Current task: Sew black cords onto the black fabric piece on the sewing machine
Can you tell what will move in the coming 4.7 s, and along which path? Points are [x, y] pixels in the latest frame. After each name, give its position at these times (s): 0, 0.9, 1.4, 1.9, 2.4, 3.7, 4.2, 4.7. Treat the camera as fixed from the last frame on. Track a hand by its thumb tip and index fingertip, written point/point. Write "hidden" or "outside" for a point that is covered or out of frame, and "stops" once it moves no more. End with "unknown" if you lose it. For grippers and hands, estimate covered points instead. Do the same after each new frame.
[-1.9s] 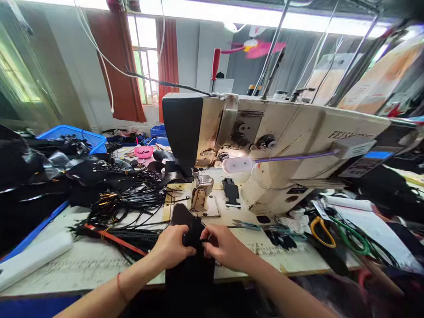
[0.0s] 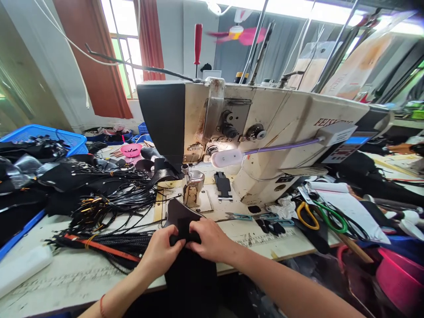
black fabric piece: [189, 263] [191, 261] [193, 236] [200, 198] [189, 191] [195, 187] [204, 186] [206, 191]
small bundle of black cords: [184, 231] [188, 226] [187, 205] [195, 181] [193, 179] [196, 179] [194, 174] [191, 175]
left hand: [183, 239]/[179, 242] [185, 234]/[183, 238] [188, 213]/[184, 218] [193, 184]/[184, 188] [193, 175]/[192, 176] [191, 172]/[191, 176] [191, 171]/[191, 175] [188, 173]/[187, 176]
right hand: [190, 245]/[189, 237] [193, 238]/[195, 235] [198, 217]/[195, 204] [208, 194]/[193, 190] [202, 192]/[197, 195] unknown

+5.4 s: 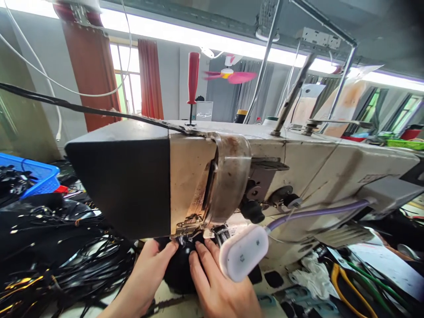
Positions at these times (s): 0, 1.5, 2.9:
right hand: [204, 267]/[192, 252] [189, 280]/[195, 256] [192, 279]/[194, 243]

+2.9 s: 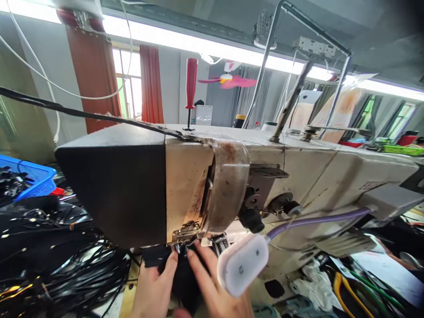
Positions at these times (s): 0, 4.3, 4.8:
right hand: [188, 288]/[192, 250] [321, 285]/[296, 280] unknown

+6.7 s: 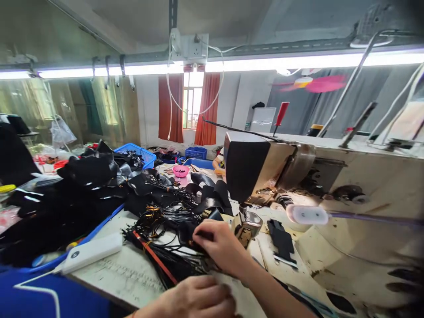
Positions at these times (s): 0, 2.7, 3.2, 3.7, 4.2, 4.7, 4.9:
black fabric piece: hidden [255, 303] [252, 317] [250, 313] outside outside outside
small bundle of black cords: [189, 234] [238, 288] [236, 285] [238, 284] [248, 284] stops
right hand: [194, 239]/[190, 244] [252, 280]/[245, 287] [256, 273]/[258, 285] unknown

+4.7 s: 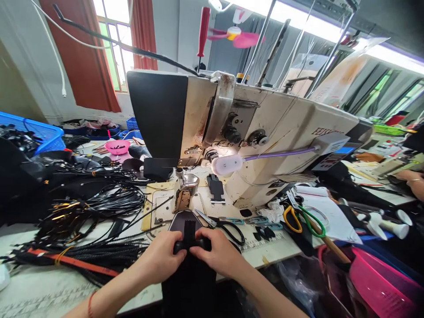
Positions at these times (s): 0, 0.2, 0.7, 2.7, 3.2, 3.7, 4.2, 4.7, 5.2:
black fabric piece: [189, 274] [188, 274] [189, 266] [190, 194] [200, 199] [192, 195] [188, 195] [194, 193] [191, 190]
small bundle of black cords: [189, 238] [189, 237] [188, 230] [195, 188] [184, 182] [185, 180] [186, 178] [175, 180] [178, 182]
left hand: [182, 250]/[183, 253] [182, 251]/[183, 253] [185, 240]/[181, 247] [185, 176]/[184, 177] [186, 176]/[184, 179] [183, 176]/[179, 181] [184, 176]/[181, 182] [179, 175]/[178, 181] [181, 172]/[177, 177]

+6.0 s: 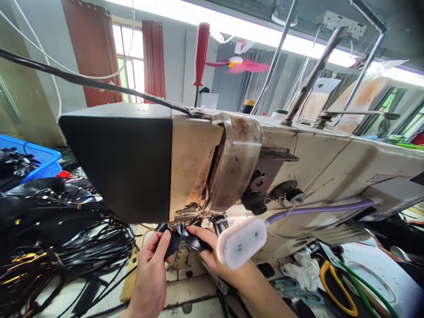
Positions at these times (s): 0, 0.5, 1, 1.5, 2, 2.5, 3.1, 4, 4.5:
black fabric piece: [185, 240] [170, 232] [165, 234] [145, 255] [145, 245] [162, 240] outside outside outside
black-handled scissors: [227, 299] [227, 299] [227, 299] [227, 299] [227, 299] [227, 298] outside outside outside
small bundle of black cords: [173, 243] [174, 248] [177, 245] hidden hidden hidden [158, 290] hidden hidden
left hand: [173, 230]/[172, 236] [167, 211]/[168, 209] [168, 214]/[172, 209] [147, 248]/[147, 244] [158, 244]/[155, 252] [154, 255]/[160, 217] outside/[107, 277] outside/[109, 297] outside/[101, 300]
right hand: [205, 246]/[188, 228] [204, 247]/[190, 231] [204, 243]/[187, 228] [202, 254]/[187, 236] [203, 235]/[190, 227] outside/[234, 289] outside outside outside

